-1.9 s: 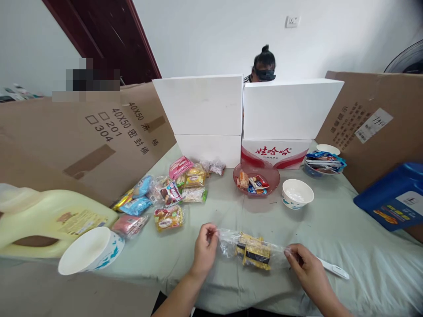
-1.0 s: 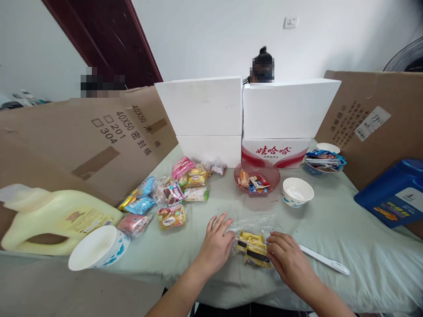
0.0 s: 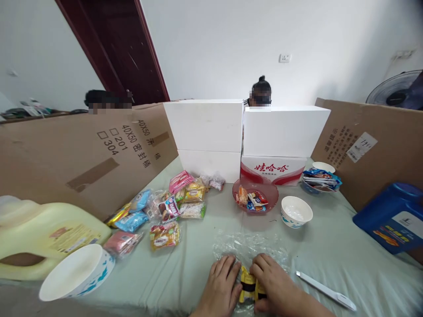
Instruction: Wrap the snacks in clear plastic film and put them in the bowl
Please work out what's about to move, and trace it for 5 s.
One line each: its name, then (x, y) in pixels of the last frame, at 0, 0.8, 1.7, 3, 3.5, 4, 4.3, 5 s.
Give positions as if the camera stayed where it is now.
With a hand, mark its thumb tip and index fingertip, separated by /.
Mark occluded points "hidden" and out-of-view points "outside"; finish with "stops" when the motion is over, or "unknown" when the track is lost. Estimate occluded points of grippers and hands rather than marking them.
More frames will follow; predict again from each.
yellow and black snack packets: (249, 284) (251, 182) (261, 187) stops
clear plastic film sheet: (250, 260) (257, 255) (243, 265) (250, 265) (249, 266) (251, 269) (244, 266) (249, 270)
left hand: (240, 285)/(241, 263) (240, 274)/(242, 265) (219, 272)/(223, 244) (220, 252)/(221, 254) (216, 237)/(220, 229) (257, 292)/(263, 259) (234, 275)/(234, 241) (204, 286)/(215, 287)
right hand: (254, 311)/(251, 277) (251, 184)/(252, 180) (264, 277)/(261, 243) (285, 259)/(282, 258) (289, 271)/(279, 257) (273, 265)/(269, 250) (255, 278)/(258, 248) outside/(277, 303)

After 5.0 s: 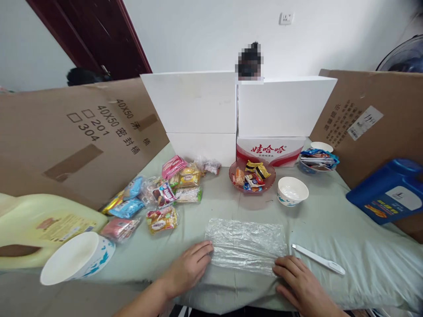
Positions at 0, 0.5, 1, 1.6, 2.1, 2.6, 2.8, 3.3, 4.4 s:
clear plastic film sheet: (246, 246) (243, 237) (241, 237) (240, 239) (249, 254) (261, 265) (256, 253) (256, 246) (256, 244)
left hand: (203, 262)/(213, 262) (207, 232)/(211, 234) (209, 225)/(210, 221) (233, 255)/(231, 230) (240, 253)/(239, 240) (255, 273)/(260, 264) (245, 263)/(253, 261) (244, 270)/(256, 268) (248, 233)/(252, 230)
right hand: (279, 287)/(271, 272) (278, 242)/(274, 245) (272, 233)/(272, 234) (249, 262)/(250, 232) (278, 288)/(270, 274) (276, 312)/(268, 315) (261, 241)/(255, 242) (252, 224)/(252, 226) (256, 283)/(250, 269)

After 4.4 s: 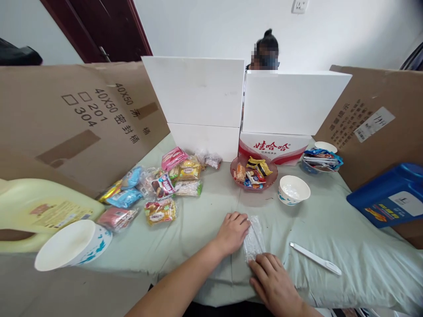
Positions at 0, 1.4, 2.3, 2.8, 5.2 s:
clear plastic film sheet: (254, 240) (253, 236) (252, 235) (253, 230) hidden
clear plastic film sheet: (160, 211) (160, 211) (160, 211) (160, 211) (231, 227)
red and gold snack packets: (160, 211) (160, 211) (160, 211) (160, 211) (229, 229)
left hand: (246, 229)/(251, 226) (249, 244)/(258, 224) (245, 235)/(253, 233) (251, 245)/(253, 242) (228, 236)/(230, 222)
right hand: (253, 278)/(247, 265) (259, 241)/(253, 241) (260, 229)/(258, 232) (257, 239)/(251, 235) unknown

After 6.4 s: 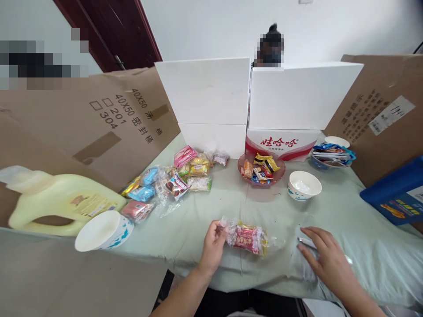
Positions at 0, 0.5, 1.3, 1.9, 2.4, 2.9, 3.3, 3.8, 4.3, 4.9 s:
clear plastic film sheet: (250, 238) (252, 236) (257, 251) (258, 243) (265, 232) (260, 233) (253, 248) (242, 242) (245, 234) (248, 237)
red and gold snack packets: (249, 239) (252, 237) (256, 236) (267, 218) (263, 174) stops
white utility knife: (317, 247) (327, 254) stops
left hand: (227, 228)/(226, 229) (244, 234)/(248, 225) (239, 235)/(242, 221) (244, 251)/(250, 229) (243, 249)/(250, 233) (244, 251)/(252, 234) (244, 254)/(241, 231) (230, 210)/(231, 204) (238, 207)/(233, 193) (205, 262)/(209, 268)
right hand: (300, 249)/(299, 234) (268, 235)/(261, 235) (271, 234)/(267, 220) (272, 226)/(264, 206) (265, 180)/(261, 167) unknown

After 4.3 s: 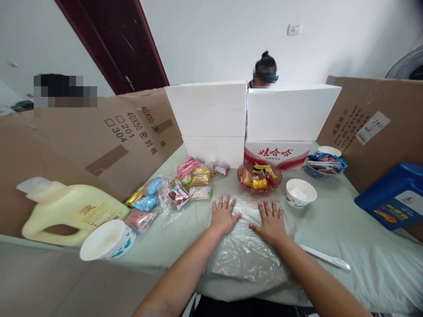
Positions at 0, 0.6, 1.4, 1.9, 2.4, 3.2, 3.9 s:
clear plastic film sheet: (246, 240) (248, 242) (247, 225) (247, 227) (246, 226) (253, 233) (248, 224)
left hand: (238, 213)/(233, 199) (207, 267)/(211, 273) (220, 212)/(220, 204) (249, 233)/(252, 215) (234, 228)/(234, 209) (215, 240)/(220, 241) (219, 217)/(221, 217)
right hand: (252, 222)/(261, 203) (288, 283)/(280, 285) (276, 217)/(277, 210) (277, 217)/(276, 212) (257, 227)/(261, 210) (281, 253)/(276, 250) (277, 219)/(276, 222)

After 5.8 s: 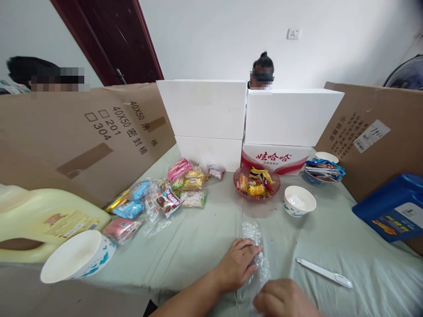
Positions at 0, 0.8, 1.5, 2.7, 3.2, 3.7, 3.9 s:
clear plastic film sheet: (256, 264) (255, 246) (255, 246) (258, 249) (256, 249) (261, 264) (262, 262)
left hand: (257, 268)/(263, 251) (243, 256)/(253, 254) (249, 240)/(257, 234) (251, 242)/(257, 232) (252, 227)/(254, 216) outside/(258, 290) (256, 290)/(259, 290)
right hand: (259, 293)/(256, 298) (249, 226)/(250, 226) (254, 263)/(259, 259) (256, 312)/(254, 269) (254, 316)/(253, 276) (272, 303)/(260, 282) (269, 299)/(262, 287)

